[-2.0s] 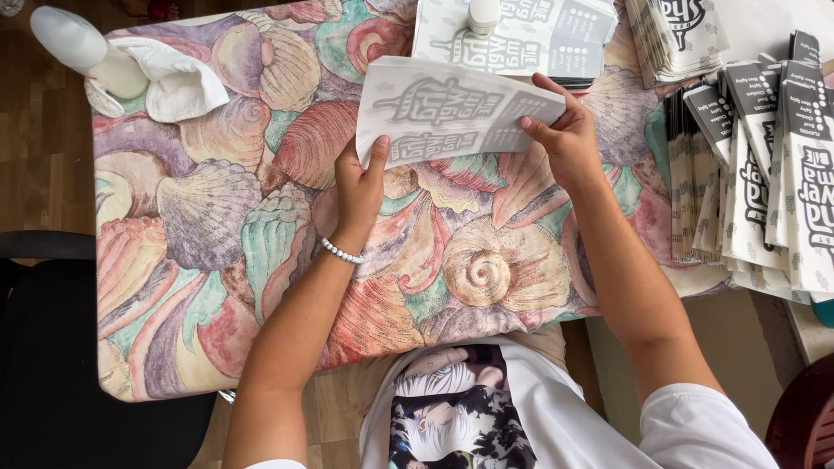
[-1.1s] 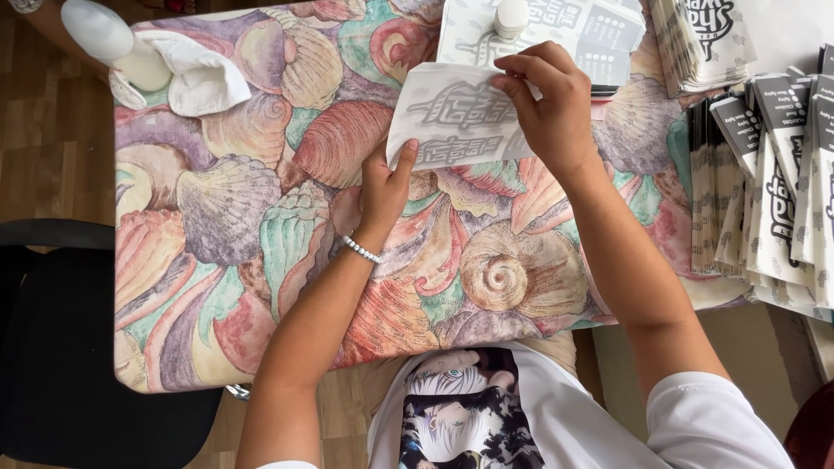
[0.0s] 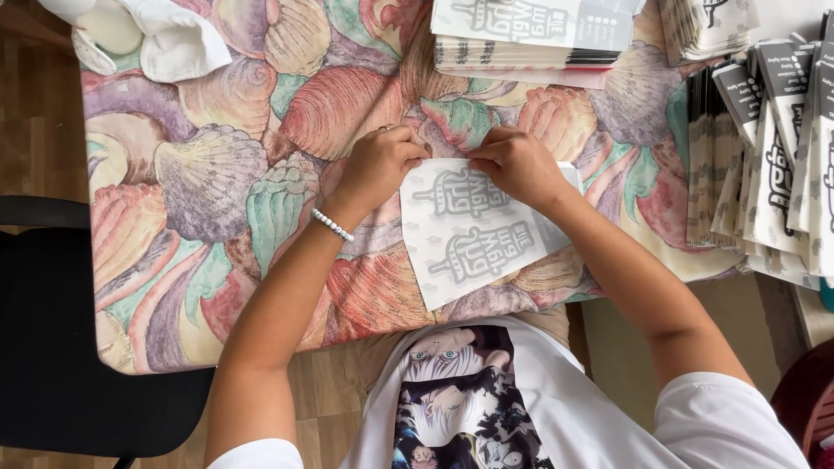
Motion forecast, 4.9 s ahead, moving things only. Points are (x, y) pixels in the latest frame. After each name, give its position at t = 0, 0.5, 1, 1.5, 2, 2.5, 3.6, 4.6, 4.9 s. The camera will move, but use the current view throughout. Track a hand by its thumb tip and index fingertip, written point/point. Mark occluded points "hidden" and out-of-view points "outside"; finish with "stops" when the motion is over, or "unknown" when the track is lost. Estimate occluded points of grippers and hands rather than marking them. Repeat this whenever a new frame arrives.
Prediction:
left hand: (421, 162)/(425, 160) (420, 161)/(423, 159) (419, 160)/(420, 159) (416, 159)/(420, 159) (420, 158)/(419, 165) (422, 160)/(416, 173) (418, 184)/(439, 165) (426, 189)/(443, 165) (432, 191)/(452, 165)
right hand: (473, 162)/(467, 156) (480, 161)/(478, 157) (479, 162)/(477, 158) (480, 162)/(481, 162) (493, 169)/(474, 165) (485, 169)/(469, 172) (480, 169)/(454, 172) (559, 168)/(541, 166) (561, 170)/(541, 164)

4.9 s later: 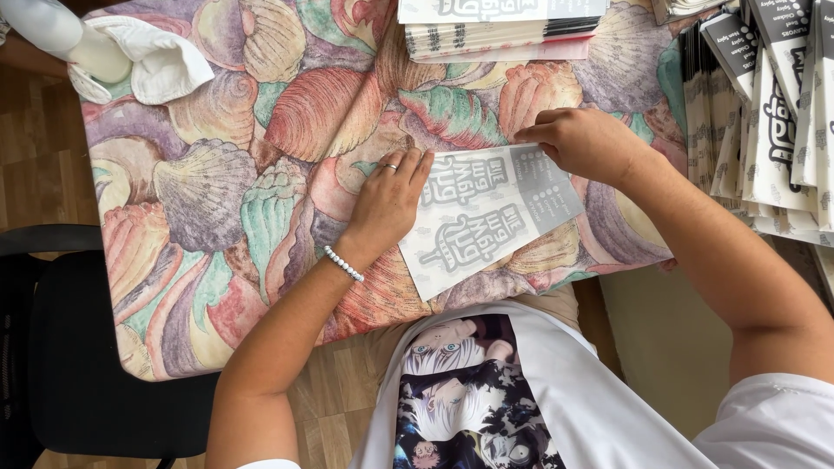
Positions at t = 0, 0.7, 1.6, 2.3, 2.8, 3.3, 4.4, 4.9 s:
printed paper shawarma wrapper: (485, 212) (487, 215) (485, 214) (476, 217) (473, 216) (471, 224) (479, 214) (478, 228)
left hand: (414, 181)/(432, 153) (421, 182)/(448, 158) (427, 177)/(455, 157) (417, 178)/(437, 159) (409, 185)/(424, 160) (407, 176)/(421, 159) (430, 172)/(433, 159) (485, 199)/(478, 179)
right hand: (545, 147)/(524, 142) (543, 156)/(508, 155) (559, 145)/(548, 145) (525, 170)/(512, 167) (543, 160)/(546, 166) (449, 168)/(447, 167) (551, 163)/(550, 165) (555, 167)/(558, 144)

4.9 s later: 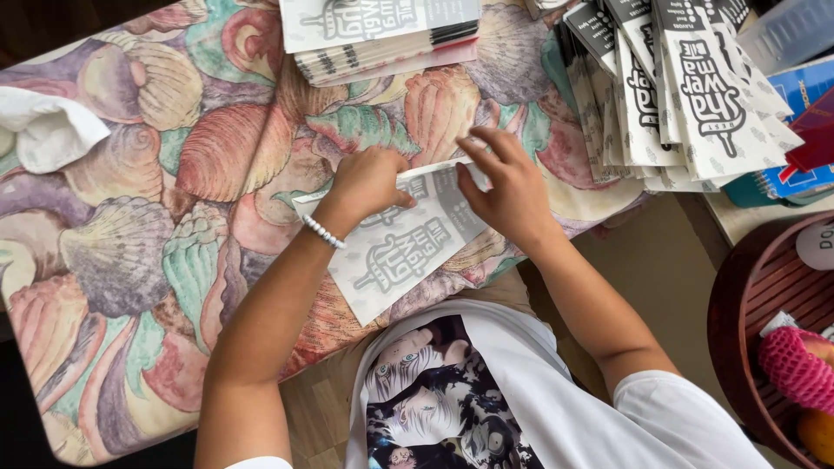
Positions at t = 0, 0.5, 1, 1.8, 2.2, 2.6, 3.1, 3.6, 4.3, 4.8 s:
printed paper shawarma wrapper: (407, 234) (388, 146) (386, 140) (420, 179) (417, 174) (425, 185) (430, 195) stops
left hand: (411, 206)/(400, 187) (371, 167)/(359, 166) (362, 176)/(359, 189) (329, 196)/(328, 185) (327, 198)/(331, 192) (354, 242)/(361, 238) (359, 250)/(365, 245) (361, 251)/(367, 246) (362, 251)/(369, 247) (353, 248)/(366, 243)
right hand: (461, 165)/(457, 143) (456, 166)/(477, 113) (441, 149)/(441, 137) (397, 146)/(397, 140) (397, 254)/(394, 251) (392, 261)/(389, 253) (407, 235)/(406, 236) (404, 235)/(400, 233) (434, 223)/(435, 223) (460, 215)/(458, 215)

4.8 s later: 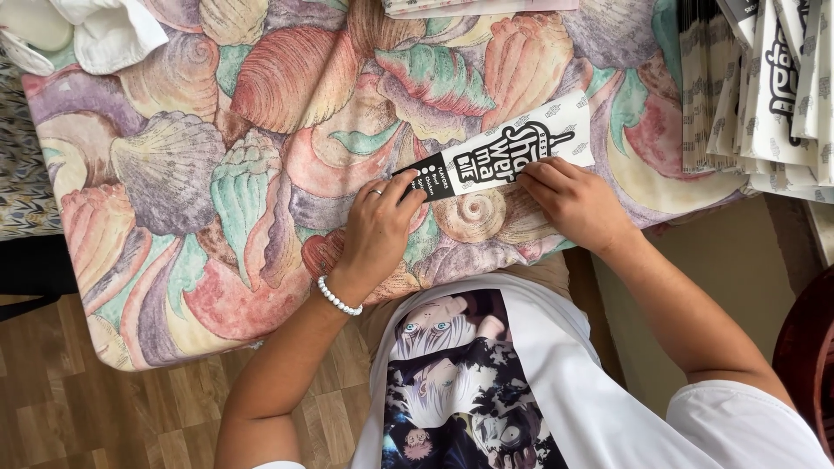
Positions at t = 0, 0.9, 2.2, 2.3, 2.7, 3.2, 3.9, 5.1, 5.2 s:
printed paper shawarma wrapper: (498, 155) (503, 153) (509, 146) (494, 156) (501, 150) (505, 149) (510, 142) stops
left hand: (407, 201)/(421, 199) (408, 201)/(422, 206) (419, 207)/(448, 194) (418, 207)/(449, 195) (420, 210)/(455, 195) (423, 200)/(438, 192) (419, 205)/(457, 194) (411, 204)/(437, 195) (413, 203)/(437, 193)
right hand: (531, 183)/(527, 183) (556, 176)/(551, 180) (476, 148)/(459, 144) (509, 134)/(492, 129) (561, 129)/(555, 127) (555, 176)/(549, 178) (510, 181)/(498, 183) (457, 167)/(441, 161) (450, 164)/(439, 158)

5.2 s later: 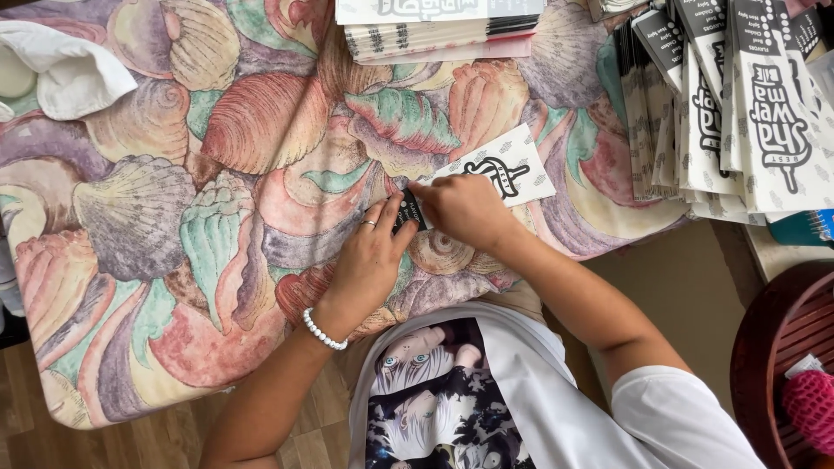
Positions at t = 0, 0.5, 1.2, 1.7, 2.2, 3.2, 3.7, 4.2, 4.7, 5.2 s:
printed paper shawarma wrapper: (482, 176) (465, 186) (476, 182) (426, 201) (645, 160) (763, 83) stops
printed paper shawarma wrapper: (439, 9) (439, 9) (439, 9) (439, 9) (439, 9) outside outside outside stops
left hand: (388, 238)/(411, 227) (392, 242)/(434, 228) (412, 201)/(405, 197) (336, 217)/(350, 213) (430, 96)/(424, 133) outside outside outside outside outside
right hand: (421, 200)/(411, 195) (501, 201)/(499, 207) (511, 214)/(503, 210) (587, 151)/(579, 153) (689, 148)/(674, 135) outside outside outside outside outside

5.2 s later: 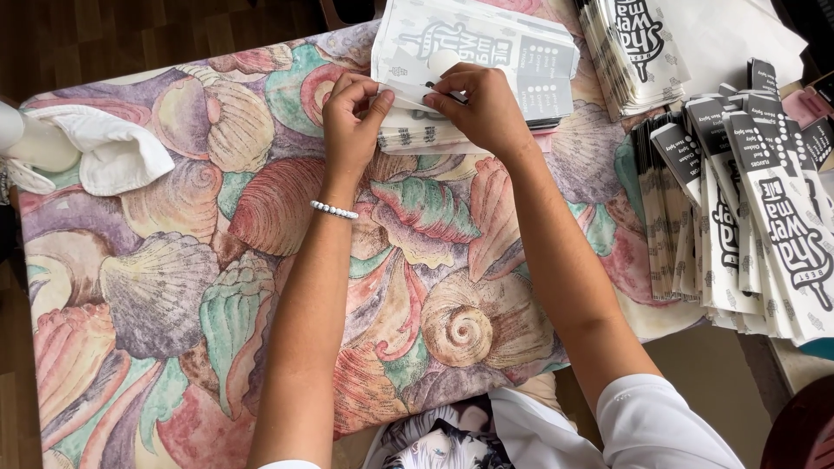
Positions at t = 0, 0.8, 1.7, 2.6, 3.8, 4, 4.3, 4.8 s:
printed paper shawarma wrapper: (476, 53) (474, 53) (467, 52) (408, 211) (408, 203) (403, 184) stops
small white bottle: (442, 66) (443, 68) (453, 79) stops
left hand: (392, 91)/(388, 94) (401, 99)/(401, 89) (399, 76)/(398, 79) (339, 232)/(326, 212) (337, 234)/(340, 230) (328, 235)/(337, 228) (332, 231)/(338, 230) (338, 228)/(335, 217)
right hand: (424, 97)/(431, 100) (442, 67)/(446, 41) (504, 93)/(488, 83) (469, 183)/(473, 165) (474, 183)/(488, 132) (481, 176)/(498, 124) (473, 188)/(494, 126) (460, 192)/(472, 149)

